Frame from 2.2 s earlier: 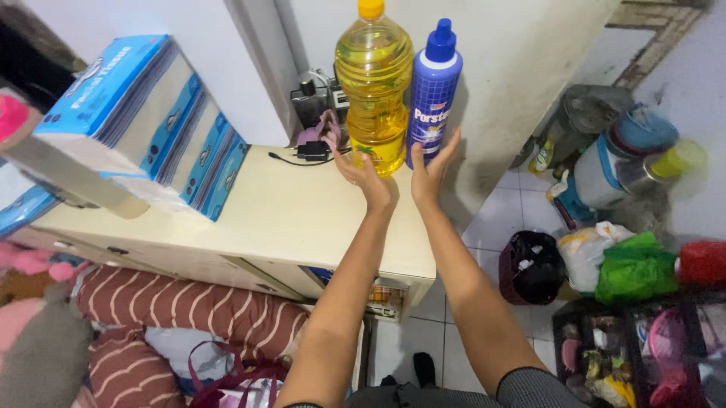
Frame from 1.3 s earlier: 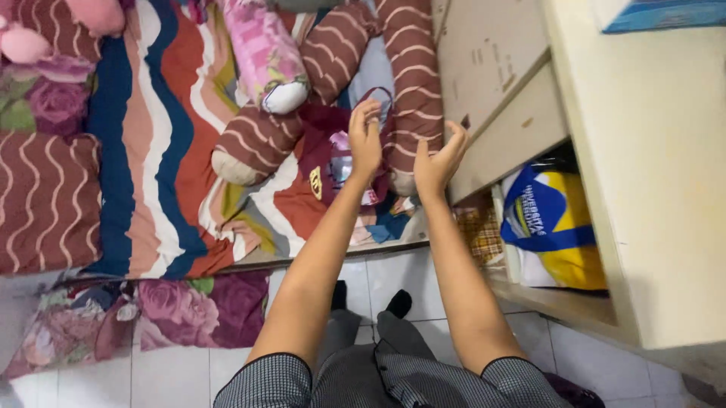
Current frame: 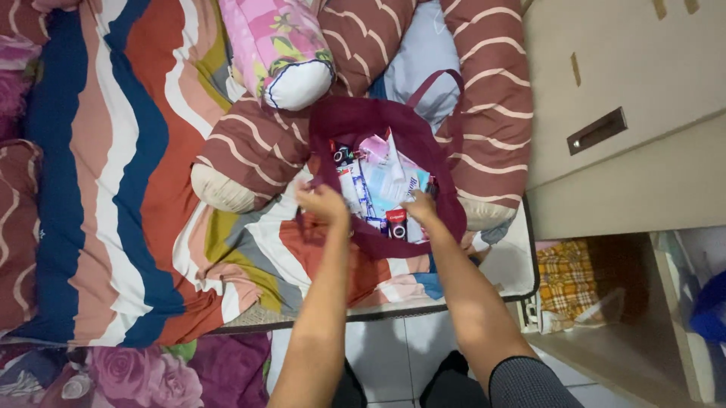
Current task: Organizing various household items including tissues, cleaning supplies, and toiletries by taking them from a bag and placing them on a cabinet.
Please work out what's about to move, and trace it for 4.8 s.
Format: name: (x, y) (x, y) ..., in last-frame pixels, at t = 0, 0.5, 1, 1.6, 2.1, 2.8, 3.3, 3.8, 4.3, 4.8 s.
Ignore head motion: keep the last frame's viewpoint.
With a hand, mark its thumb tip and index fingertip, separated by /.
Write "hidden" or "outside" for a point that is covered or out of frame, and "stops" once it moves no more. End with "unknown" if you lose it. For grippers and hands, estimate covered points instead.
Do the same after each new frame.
maroon tote bag: (383, 176) (407, 180) stops
white Giv soap pouch: hidden hidden (400, 206) (437, 166) (585, 131) outside outside outside outside outside
left hand: (316, 186)/(298, 180) (380, 216)/(371, 201) (385, 212)/(378, 187) (471, 194)/(421, 134) outside/(724, 132) unknown
right hand: (401, 203)/(411, 191) (412, 224)/(404, 216) (413, 187)/(398, 181) (461, 138)/(453, 109) outside unknown

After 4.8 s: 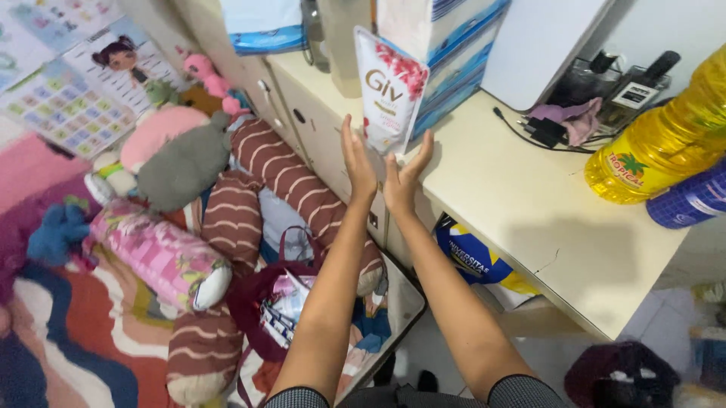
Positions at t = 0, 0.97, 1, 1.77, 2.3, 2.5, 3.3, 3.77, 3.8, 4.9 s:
light blue Biosoft pouch: (292, 297) (292, 297) (292, 297) (318, 294) (287, 292) (285, 286) (453, 197) (531, 101) (525, 100) (536, 39)
left hand: (354, 136)/(348, 116) (264, 302)/(253, 290) (266, 302)/(255, 290) (313, 309)/(308, 299) (282, 307)/(272, 296) (274, 301)/(274, 291) (448, 186)/(450, 183) (518, 153)/(497, 121) (516, 154)/(496, 121) (503, 101)/(498, 72)
right hand: (389, 152)/(429, 132) (293, 300)/(288, 277) (295, 300)/(289, 277) (324, 288)/(334, 285) (279, 291)/(279, 289) (272, 275)/(280, 280) (466, 238)/(462, 226) (566, 124)/(571, 116) (559, 119)/(563, 113) (514, 97)/(558, 89)

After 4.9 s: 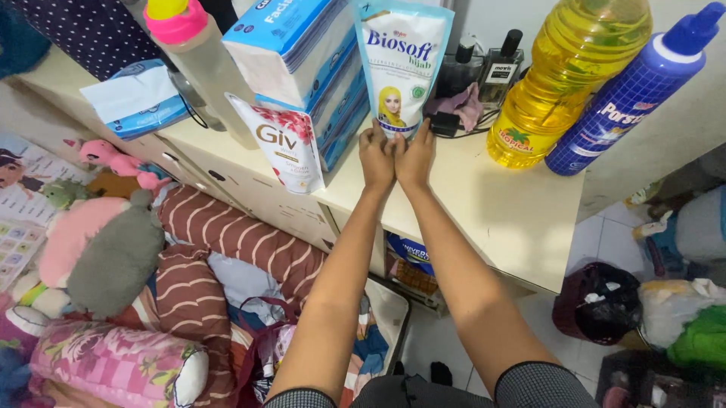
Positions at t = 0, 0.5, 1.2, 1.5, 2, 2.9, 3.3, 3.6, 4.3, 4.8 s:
light blue Biosoft pouch: (402, 68) (413, 80) stops
light blue Biosoft pouch: hidden hidden hidden hidden (320, 341) (289, 352) (268, 360) (289, 329) (415, 177) (401, 100)
left hand: (390, 139)/(376, 117) (387, 151)/(376, 127) (282, 337)/(278, 325) (260, 374)/(257, 367) (299, 362)/(294, 357) (292, 367)/(274, 359) (249, 349)/(270, 343) (274, 329)/(294, 319) (384, 227)/(378, 197) (374, 122)/(370, 107)
right hand: (398, 134)/(430, 117) (407, 147)/(434, 122) (316, 309)/(308, 296) (297, 342)/(283, 343) (341, 354)/(341, 351) (288, 361)/(288, 360) (263, 389)/(249, 389) (293, 365)/(272, 378) (457, 222)/(443, 211) (428, 130)/(427, 129)

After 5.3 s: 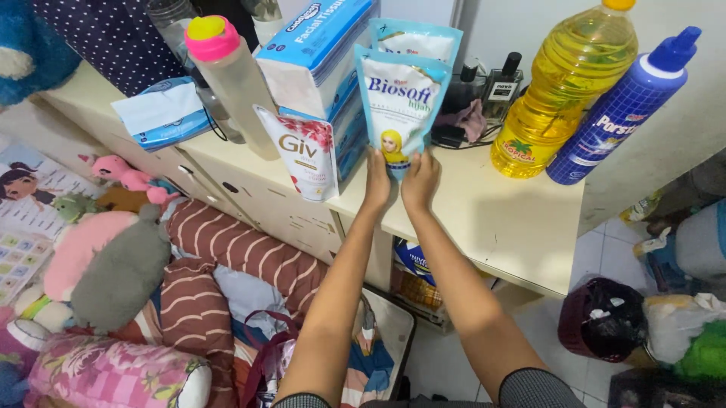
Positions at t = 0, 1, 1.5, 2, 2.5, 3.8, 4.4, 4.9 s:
light blue Biosoft pouch: (398, 110) (383, 89) stops
pink floor cleaner pouch: (301, 385) (301, 385) (301, 385) (301, 385) (305, 349) outside (473, 334) (519, 174)
left hand: (377, 150)/(372, 140) (352, 240)/(341, 222) (261, 379)/(253, 370) (268, 392)/(266, 384) (312, 366)/(306, 359) (263, 383)/(271, 377) (422, 298)/(428, 275) (455, 162)/(461, 157)
right hand: (415, 155)/(423, 144) (369, 232)/(380, 209) (307, 348)/(302, 331) (298, 367)/(291, 355) (319, 346)/(325, 342) (292, 393)/(301, 371) (479, 307)/(469, 302) (521, 202)/(535, 188)

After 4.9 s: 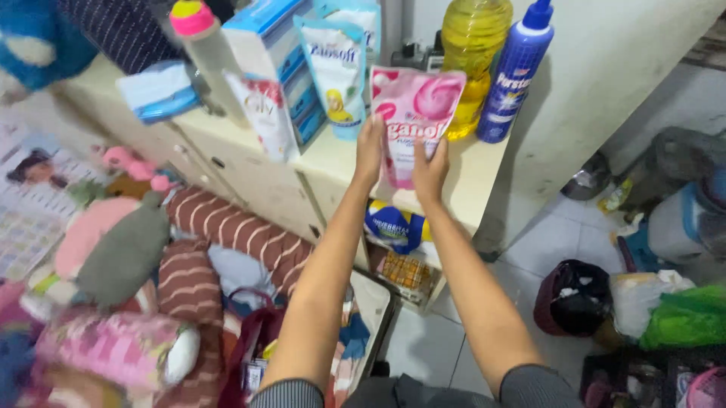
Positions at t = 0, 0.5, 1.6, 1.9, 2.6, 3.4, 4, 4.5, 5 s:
pink floor cleaner pouch: (413, 122) (408, 87) (426, 79) stops
green-yellow floor cleaner pouch: (271, 339) (271, 339) (271, 339) (271, 339) (271, 339) (292, 325) (285, 332) (232, 361) (184, 373)
left hand: (377, 118)/(385, 117) (391, 133)/(373, 117) (387, 142)/(386, 120) (351, 165)/(353, 149) (252, 317)/(254, 308) (298, 343)/(287, 330) (291, 333)/(264, 324) (233, 341)/(219, 329) (186, 346)/(178, 335)
right hand: (418, 143)/(431, 136) (399, 141)/(436, 123) (404, 141)/(416, 118) (368, 160)/(375, 133) (279, 301)/(269, 285) (303, 332)/(296, 314) (289, 315)/(289, 314) (232, 336)/(229, 331) (207, 351)/(186, 314)

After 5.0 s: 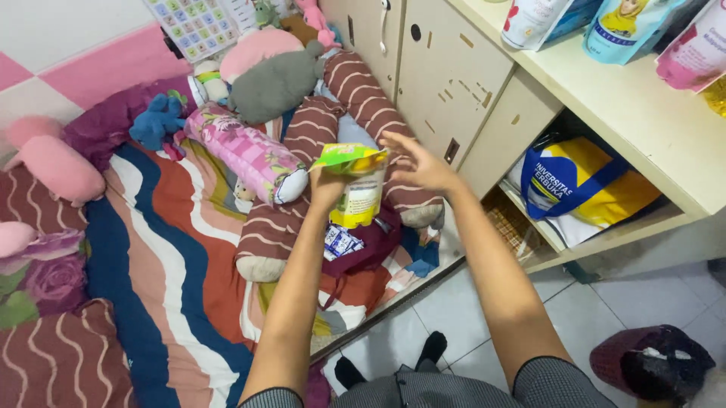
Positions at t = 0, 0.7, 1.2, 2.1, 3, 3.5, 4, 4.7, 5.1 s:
green-yellow floor cleaner pouch: (355, 184) (448, 162) (616, 98) outside outside outside outside hidden hidden
left hand: (356, 167)/(356, 154) (430, 137)/(426, 152) (631, 38)/(615, 72) (696, 66)/(702, 39) (679, 69)/(682, 40) (650, 65)/(656, 37) (474, 136)/(482, 117) (345, 202)/(346, 190) (349, 232)/(349, 229)
right hand: (391, 174)/(385, 135) (482, 127)/(472, 126) (613, 132)/(619, 123) outside (704, 51)/outside (685, 65)/outside (499, 125)/(536, 100) (380, 185)/(388, 162) (367, 219)/(368, 216)

